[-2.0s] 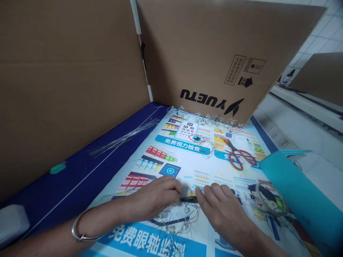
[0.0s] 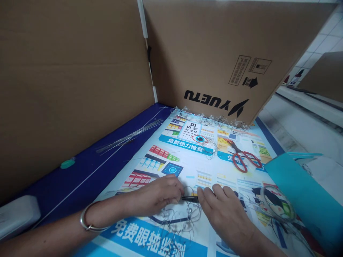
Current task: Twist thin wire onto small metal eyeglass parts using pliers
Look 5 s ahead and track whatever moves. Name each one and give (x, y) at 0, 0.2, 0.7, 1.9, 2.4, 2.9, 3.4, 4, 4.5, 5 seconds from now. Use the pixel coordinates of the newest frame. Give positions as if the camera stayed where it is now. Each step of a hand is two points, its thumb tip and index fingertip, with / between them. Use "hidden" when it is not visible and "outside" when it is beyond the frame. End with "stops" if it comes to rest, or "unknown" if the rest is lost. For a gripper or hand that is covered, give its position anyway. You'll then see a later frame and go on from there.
left hand: (178, 199)/(175, 207) (178, 198)/(176, 207) (177, 197)/(179, 202) (177, 196)/(179, 199) (178, 196)/(180, 200) (173, 200)/(178, 206) (174, 201)/(178, 207) (176, 203)/(182, 207) (176, 204)/(183, 211) (175, 205)/(183, 211)
right hand: (210, 203)/(200, 196) (209, 202)/(199, 193) (209, 201)/(201, 187) (210, 207)/(198, 193) (210, 204)/(198, 191) (205, 206)/(202, 200) (208, 211)/(203, 206) (204, 216)/(203, 215) stops

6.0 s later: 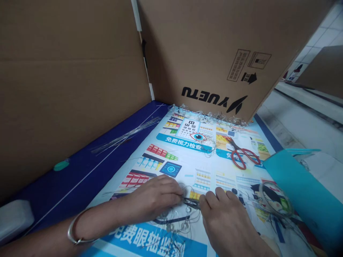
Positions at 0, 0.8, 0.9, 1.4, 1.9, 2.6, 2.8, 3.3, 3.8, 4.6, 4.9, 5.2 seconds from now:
yellow-handled pliers: (196, 204) (195, 205) (195, 206) (191, 206) (190, 204) (189, 208) (190, 210) (188, 212) (190, 213) (186, 212) (186, 215) (183, 216)
looped silver wire piece with small metal parts: (177, 219) (177, 220) (176, 220) (173, 224) (167, 229) (165, 231) (165, 232) (163, 231) (162, 231) (161, 230) (160, 232) (158, 234)
left hand: (174, 202)/(183, 203) (166, 199)/(178, 198) (164, 203)/(177, 201) (166, 201)/(174, 204) (171, 200)/(175, 205) (166, 205)/(174, 209) (165, 205)/(176, 208) (164, 206)/(170, 213) (164, 206)/(169, 213) (162, 205)/(170, 205) stops
right hand: (208, 210)/(205, 207) (204, 212)/(204, 209) (203, 214)/(204, 212) (202, 210)/(199, 206) (202, 203)/(197, 202) (203, 211)/(198, 208) (201, 213)/(196, 209) (201, 216)/(197, 213) (200, 218)/(199, 213) (200, 219)/(195, 214) (199, 223)/(195, 218) (197, 224)/(194, 224)

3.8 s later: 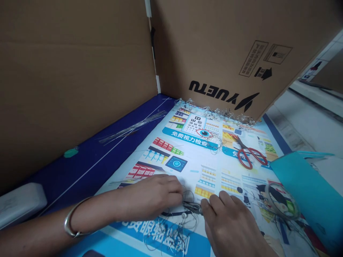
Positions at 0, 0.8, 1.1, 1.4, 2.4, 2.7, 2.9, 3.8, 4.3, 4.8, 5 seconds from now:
yellow-handled pliers: (197, 208) (193, 208) (193, 210) (190, 211) (187, 212) (188, 212) (189, 212) (192, 212) (192, 211) (190, 211) (189, 210)
looped silver wire piece with small metal parts: (170, 224) (169, 223) (168, 225) (166, 226) stops
left hand: (171, 200)/(177, 207) (169, 198)/(178, 199) (169, 200)/(177, 200) (168, 199)/(177, 199) (165, 202)/(172, 207) (165, 203)/(172, 210) (167, 206)/(171, 215) (168, 199)/(176, 206) (167, 202)/(176, 206) (167, 203)/(174, 207) (167, 204)/(173, 208)
right hand: (207, 214)/(206, 209) (207, 215)/(203, 210) (206, 219)/(203, 214) (205, 221)/(202, 220) (204, 227)/(200, 234) (206, 227)/(202, 233) (208, 228)/(202, 231) (209, 223)/(203, 223) (209, 224)/(202, 222) (207, 224)/(201, 224) (206, 225)/(203, 230)

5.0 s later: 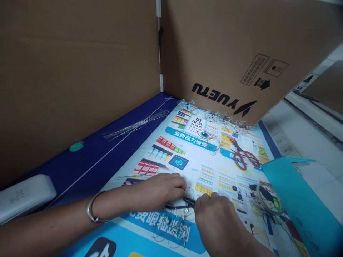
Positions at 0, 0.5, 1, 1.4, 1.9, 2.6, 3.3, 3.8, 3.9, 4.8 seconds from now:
yellow-handled pliers: (192, 203) (192, 203) (193, 203) (196, 203) (197, 201) (196, 199) (194, 198) (194, 200) (193, 200) (198, 195)
left hand: (174, 198)/(179, 201) (176, 200)/(180, 204) (179, 210)/(175, 211) (180, 212)/(179, 212) (178, 197)/(183, 201) (176, 193)/(179, 201) (177, 193)/(179, 202) (179, 196)/(179, 203) (177, 194)/(181, 202) (173, 190)/(186, 195)
right hand: (208, 215)/(204, 220) (207, 216)/(203, 219) (208, 217)/(204, 215) (206, 207)/(208, 211) (206, 206)/(206, 210) (208, 203)/(206, 205) (207, 199)/(202, 198) (207, 202)/(203, 204) (207, 202)/(203, 203) (204, 200)/(199, 186)

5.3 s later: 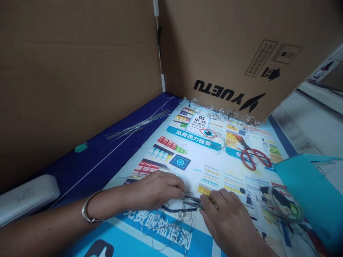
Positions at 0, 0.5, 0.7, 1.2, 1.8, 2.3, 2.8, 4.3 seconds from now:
looped silver wire piece with small metal parts: (169, 221) (169, 220) (169, 220) (169, 221) (167, 222) (168, 222) (167, 222) (173, 204)
left hand: (174, 193)/(182, 200) (172, 195)/(182, 196) (171, 194)/(183, 195) (172, 194)/(182, 197) (173, 200)/(176, 208) (170, 198)/(172, 209) (170, 195)/(182, 204) (178, 183)/(178, 189)
right hand: (205, 210)/(202, 201) (205, 210)/(203, 200) (206, 211)/(204, 203) (208, 208)/(204, 203) (208, 213)/(206, 209) (207, 208)/(205, 205) (206, 208)/(201, 204) (206, 204)/(203, 196)

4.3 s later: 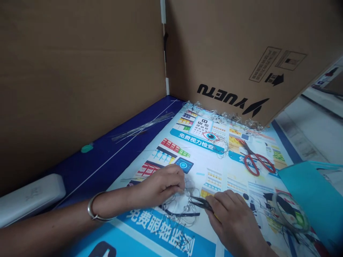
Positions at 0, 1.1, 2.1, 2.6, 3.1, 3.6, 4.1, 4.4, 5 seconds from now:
yellow-handled pliers: (205, 204) (202, 185) (220, 175) (206, 195) (217, 174) (226, 174) (226, 174) (226, 174) (220, 178)
looped silver wire piece with small metal parts: (177, 208) (185, 202) (189, 195) (184, 198) (184, 193) (185, 199) stops
left hand: (182, 188)/(182, 193) (184, 180)/(186, 181) (182, 183)/(190, 179) (176, 181)/(184, 185) (169, 182)/(167, 182) (170, 184)/(169, 186) (175, 180)/(178, 182) (183, 181)/(181, 185) (181, 180)/(185, 182)
right hand: (209, 209)/(206, 201) (212, 189)/(209, 187) (221, 180)/(221, 182) (208, 197)/(208, 194) (217, 176)/(220, 174) (195, 182)/(197, 189) (192, 181)/(194, 188) (193, 184)/(195, 186) (229, 191)/(225, 175)

